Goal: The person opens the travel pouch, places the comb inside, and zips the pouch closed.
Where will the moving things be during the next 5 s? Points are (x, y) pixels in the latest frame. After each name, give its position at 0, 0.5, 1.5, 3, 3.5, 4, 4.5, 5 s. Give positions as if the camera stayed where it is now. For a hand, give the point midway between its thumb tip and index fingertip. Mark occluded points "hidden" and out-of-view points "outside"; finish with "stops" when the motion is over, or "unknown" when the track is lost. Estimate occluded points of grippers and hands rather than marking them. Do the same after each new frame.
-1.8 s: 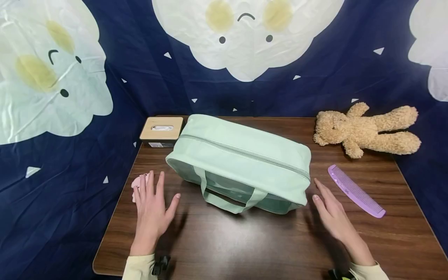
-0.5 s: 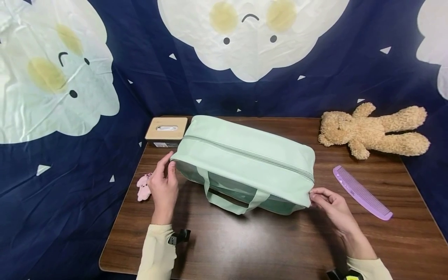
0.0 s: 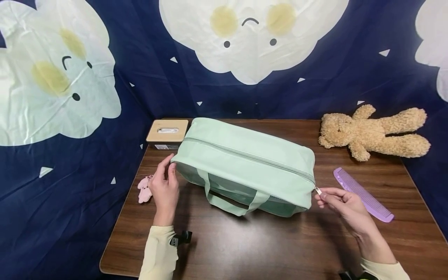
right hand: (316, 196) (316, 183) (292, 169) (228, 146) (198, 141) (181, 139) (186, 140) (223, 118)

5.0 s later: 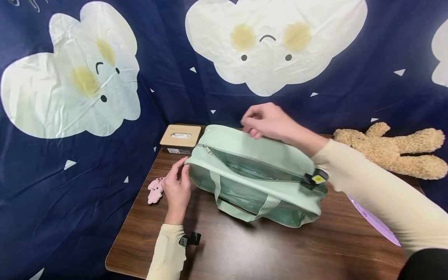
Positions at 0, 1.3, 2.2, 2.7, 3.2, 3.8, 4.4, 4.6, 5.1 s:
purple plastic comb: (376, 221) (370, 209) (370, 209) (370, 209) (367, 206) (358, 172) (317, 144) (299, 142) (268, 146)
right hand: (238, 124) (374, 215) (372, 220) (372, 222) (372, 221) (367, 186) (329, 156) (312, 153) (280, 153)

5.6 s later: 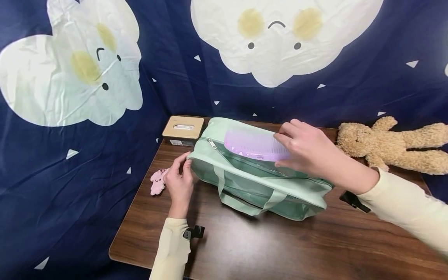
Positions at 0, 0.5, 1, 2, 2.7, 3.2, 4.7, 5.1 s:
purple plastic comb: (260, 145) (256, 152) (252, 157) hidden hidden hidden hidden hidden
right hand: (270, 151) (266, 155) (262, 159) (254, 158) (218, 150) (205, 149) (223, 153) (230, 154)

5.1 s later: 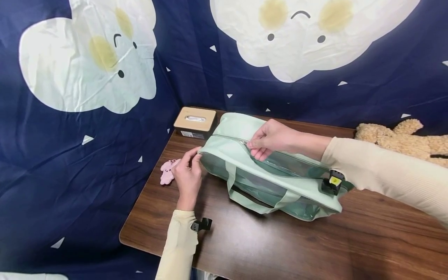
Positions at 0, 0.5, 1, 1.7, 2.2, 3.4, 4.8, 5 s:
right hand: (244, 150) (249, 153) (257, 156) (263, 158) (270, 161) (287, 166) (325, 177) (331, 181)

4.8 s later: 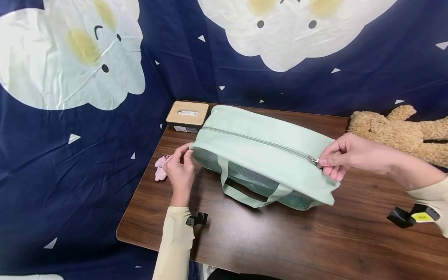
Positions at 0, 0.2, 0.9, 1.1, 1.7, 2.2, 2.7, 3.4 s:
right hand: (317, 169) (323, 172) (339, 179) (342, 180) (347, 183) (350, 187) (349, 189) (340, 194)

